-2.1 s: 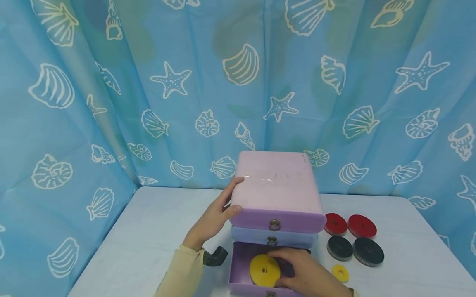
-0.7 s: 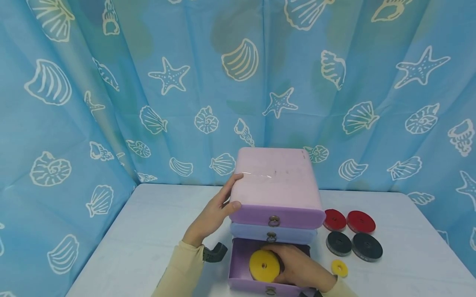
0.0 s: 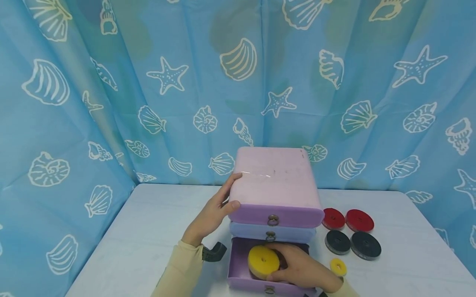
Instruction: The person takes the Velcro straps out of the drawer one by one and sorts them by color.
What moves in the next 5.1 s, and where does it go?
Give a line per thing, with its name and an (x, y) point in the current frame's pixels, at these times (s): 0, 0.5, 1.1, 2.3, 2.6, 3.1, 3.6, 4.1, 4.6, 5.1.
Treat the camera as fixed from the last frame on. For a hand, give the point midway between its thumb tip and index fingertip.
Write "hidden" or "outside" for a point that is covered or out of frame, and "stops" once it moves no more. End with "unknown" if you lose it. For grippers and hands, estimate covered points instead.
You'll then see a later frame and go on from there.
large yellow Velcro roll: (263, 261) (267, 260) (276, 264) (310, 273) (321, 275) (338, 276) (354, 276) (367, 278) (374, 279) (375, 278)
right hand: (264, 257) (269, 255) (280, 259) (314, 268) (324, 269) (338, 270) (353, 272) (367, 274) (373, 276) (375, 276)

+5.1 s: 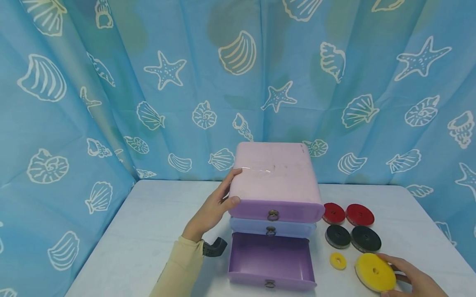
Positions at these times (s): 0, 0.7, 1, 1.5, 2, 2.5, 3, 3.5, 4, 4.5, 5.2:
right hand: (374, 270) (375, 271) (375, 271) (375, 270) (372, 259) (355, 252) (333, 256) (319, 260) (305, 275) unknown

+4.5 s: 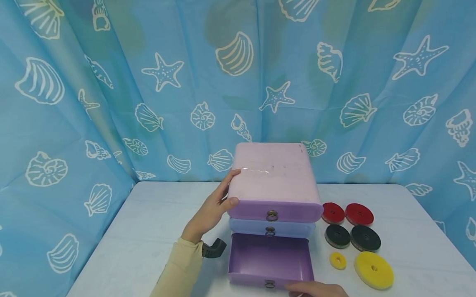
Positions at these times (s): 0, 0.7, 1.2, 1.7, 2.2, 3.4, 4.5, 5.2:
purple plastic drawer with ring pull: (270, 261) (270, 261) (270, 261) (271, 258) (271, 255) (270, 247) (270, 243) (269, 242)

